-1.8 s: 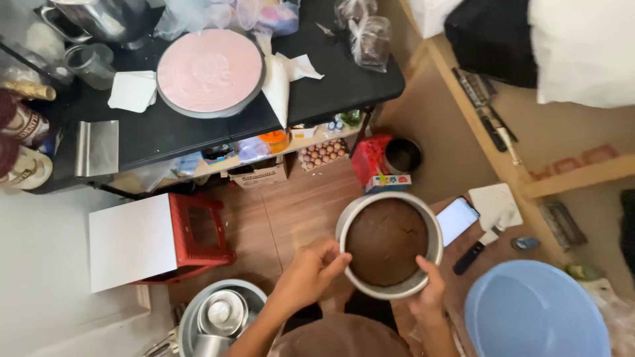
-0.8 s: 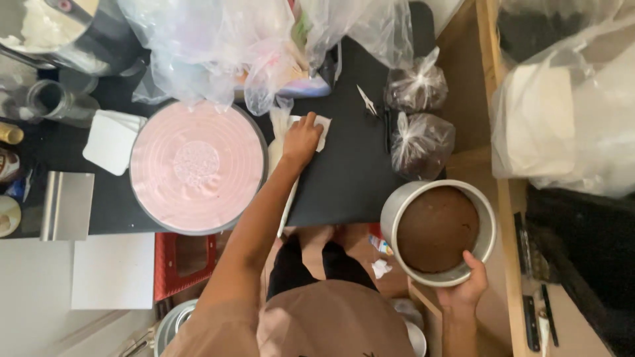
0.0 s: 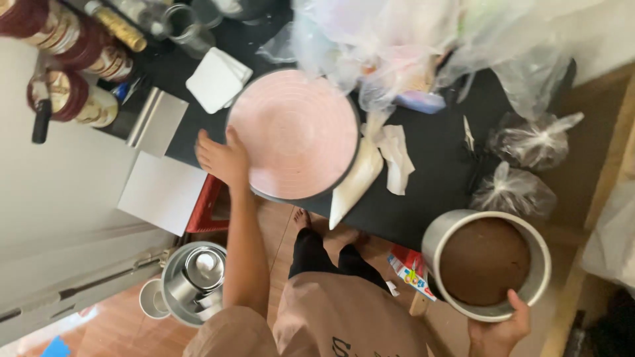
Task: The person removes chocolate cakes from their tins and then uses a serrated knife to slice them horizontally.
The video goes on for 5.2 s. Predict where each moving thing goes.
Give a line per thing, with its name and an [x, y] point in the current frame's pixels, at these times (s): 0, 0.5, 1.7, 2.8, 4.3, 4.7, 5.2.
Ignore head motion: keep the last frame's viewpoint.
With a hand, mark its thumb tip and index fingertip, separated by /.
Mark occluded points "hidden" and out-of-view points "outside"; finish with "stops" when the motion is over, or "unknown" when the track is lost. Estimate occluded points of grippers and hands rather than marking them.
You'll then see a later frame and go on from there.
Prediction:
round metal cake tin: [486, 265] [462, 232] [503, 245] [496, 241] [524, 191] [449, 188] [403, 173]
round chocolate cake: [484, 262] [469, 235] [489, 250] [482, 244] hidden hidden [358, 196]
pink cake turntable: [293, 134] [265, 126] [239, 122] stops
piping bag of white cream: [357, 178] [357, 178] [335, 136] [316, 153] stops
white paper tissue: [396, 158] [396, 158] [396, 158] [349, 100] [347, 113] stops
left hand: [230, 130]/[202, 131] [197, 124]/[199, 126] [351, 165]/[346, 131] [355, 111]/[351, 93] [415, 159]/[447, 174] [385, 168]/[410, 166] [348, 175]/[369, 172]
right hand: [511, 291]/[510, 267] [494, 260]/[494, 237] [518, 280]/[513, 264] [512, 272]/[500, 255] [450, 208]/[522, 187] [393, 211]/[424, 183] [358, 211]/[388, 174]

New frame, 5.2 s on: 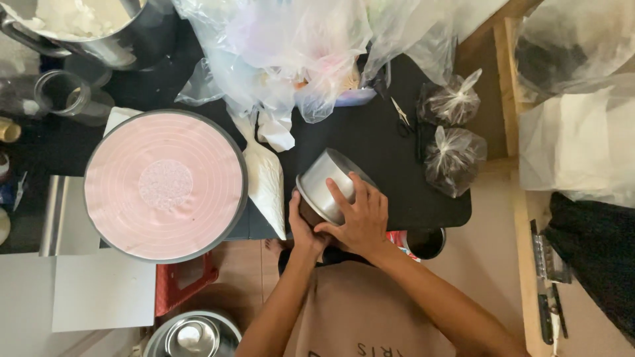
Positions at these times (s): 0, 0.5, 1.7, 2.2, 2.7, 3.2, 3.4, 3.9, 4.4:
round metal cake tin: [334, 185] [403, 150] [452, 19] [446, 37] stops
round chocolate cake: [310, 211] [336, 203] [362, 167] [370, 168] [354, 168] [325, 137] [400, 190] stops
left hand: [295, 193]/[314, 181] [313, 193]/[312, 189] [383, 144]/[374, 138] [344, 141]/[335, 128] [334, 166]/[325, 154] [295, 130]/[294, 120] [295, 164]/[288, 150] [375, 225]/[374, 199] outside
right hand: [314, 227]/[328, 182] [396, 157]/[434, 129] [451, 39]/[445, 43] [462, 77]/[466, 68] [376, 161]/[372, 144] [348, 128]/[346, 113] [382, 150]/[378, 135] [330, 250]/[352, 232] outside

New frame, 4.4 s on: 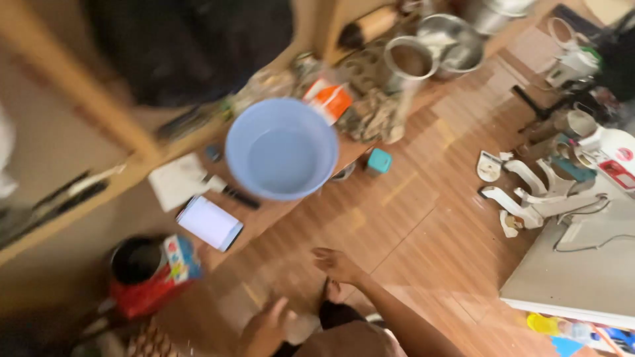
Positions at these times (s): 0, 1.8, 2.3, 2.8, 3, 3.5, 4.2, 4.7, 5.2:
round metal cake tin: [410, 62] outside [258, 279] [86, 234] [69, 271] outside outside outside outside
round chocolate cake: [410, 60] [390, 10] [256, 273] [89, 224] [78, 257] outside hidden hidden [58, 316]
left hand: [291, 315]/[284, 299] [429, 26]/[398, 32] [267, 311]/[278, 318] outside outside outside [51, 320]/[28, 297] [66, 343]/[55, 315] [53, 339]/[59, 314]
right hand: [318, 262]/[313, 251] [383, 34]/[376, 33] [257, 220]/[221, 216] [98, 207]/[102, 217] [63, 206]/[70, 210] outside [24, 326]/outside [49, 324]/outside [7, 322]/outside

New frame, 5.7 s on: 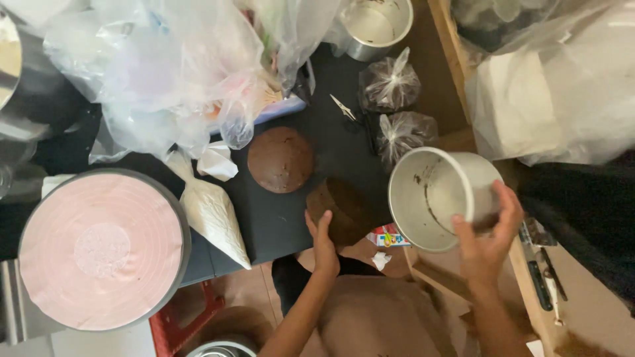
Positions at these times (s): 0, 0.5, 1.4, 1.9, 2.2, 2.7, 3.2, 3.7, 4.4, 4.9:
round metal cake tin: [444, 198] [480, 237] [495, 286] [463, 256] [386, 101] outside [340, 37] stops
round chocolate cake: [339, 211] [347, 182] [316, 192] [337, 204] stops
serrated knife with black handle: [521, 251] [521, 251] hidden hidden hidden hidden hidden hidden [505, 242] [467, 252]
left hand: [326, 214]/[314, 206] [376, 196]/[360, 161] [349, 226]/[361, 210] [385, 240]/[391, 208] [341, 233]/[344, 207] [259, 271]/[249, 255] [273, 210]/[288, 196] [211, 267]/[220, 242] [284, 261]/[286, 246] [346, 276]/[344, 256]
right hand: [449, 220]/[491, 186] [517, 266]/[523, 242] [506, 339]/[492, 320] [477, 294]/[468, 276] [425, 132]/[408, 126] outside [307, 194]/[320, 153] [301, 222]/[313, 186] [508, 278]/[514, 287] [389, 178]/[397, 175]

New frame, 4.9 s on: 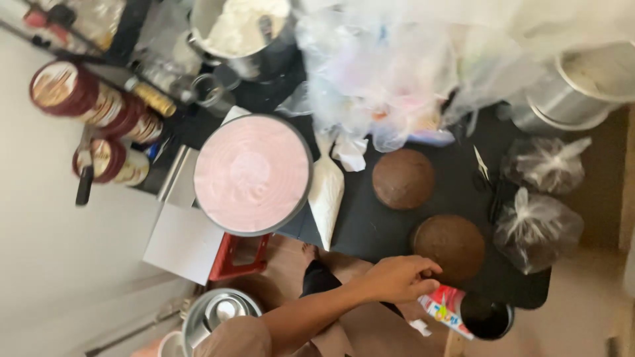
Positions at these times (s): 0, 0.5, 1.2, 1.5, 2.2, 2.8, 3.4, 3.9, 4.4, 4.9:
white paper tissue: [349, 152] [349, 152] [385, 196] [386, 217] [368, 173] [372, 164] [390, 223] [376, 199] [313, 130] [382, 223]
serrated knife with black handle: outside [500, 335] [389, 196] [376, 190] [363, 216] [373, 218] [374, 207] [363, 216] [377, 230] [434, 226]
left hand: [435, 288]/[437, 272] [349, 197]/[346, 185] [361, 187]/[375, 189] [372, 213]/[374, 202] [358, 172]/[344, 157] [362, 159]/[354, 145] [375, 220]/[373, 211] [366, 198]/[359, 183] [308, 141]/[308, 134] [368, 227]/[387, 214]
right hand: [491, 240]/[500, 243] outside [386, 256]/[375, 252] [376, 255]/[368, 251] [368, 267]/[364, 265] [384, 283]/[380, 280] [381, 270]/[375, 270] [372, 277]/[365, 278] [388, 298]/[384, 294] [378, 266]/[396, 249]

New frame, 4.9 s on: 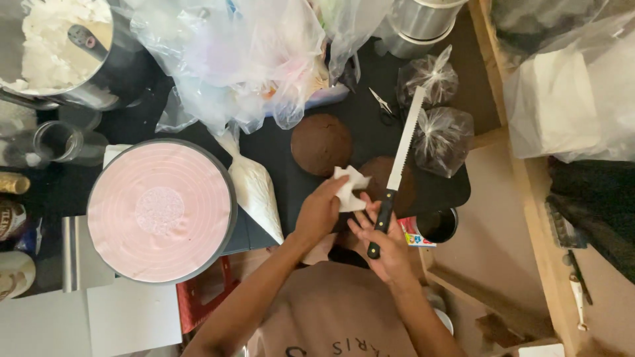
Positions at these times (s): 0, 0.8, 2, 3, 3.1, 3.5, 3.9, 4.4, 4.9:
round chocolate cake: [321, 145] [321, 145] [323, 145] [290, 140] [290, 137] [285, 137] [286, 150] [303, 161] [292, 162]
white paper tissue: [350, 188] [432, 150] [401, 138] stops
serrated knife with black handle: [399, 169] [446, 159] [441, 164] [325, 168] [323, 164] [315, 152] [324, 164] [347, 172] [314, 184]
left hand: [341, 200]/[352, 179] [370, 231]/[379, 208] [356, 152]/[354, 136] [301, 147]/[275, 114] [300, 140]/[267, 113] [290, 133]/[250, 124] [282, 134]/[250, 131] [313, 172]/[285, 138] [296, 161]/[274, 136]
right hand: [367, 232]/[375, 207] [432, 164]/[444, 164] [424, 215]/[421, 217] [330, 202]/[329, 201] [327, 196]/[326, 196] [324, 187]/[325, 185] [339, 204]/[342, 198] [349, 220]/[353, 212] [327, 233]/[332, 224]

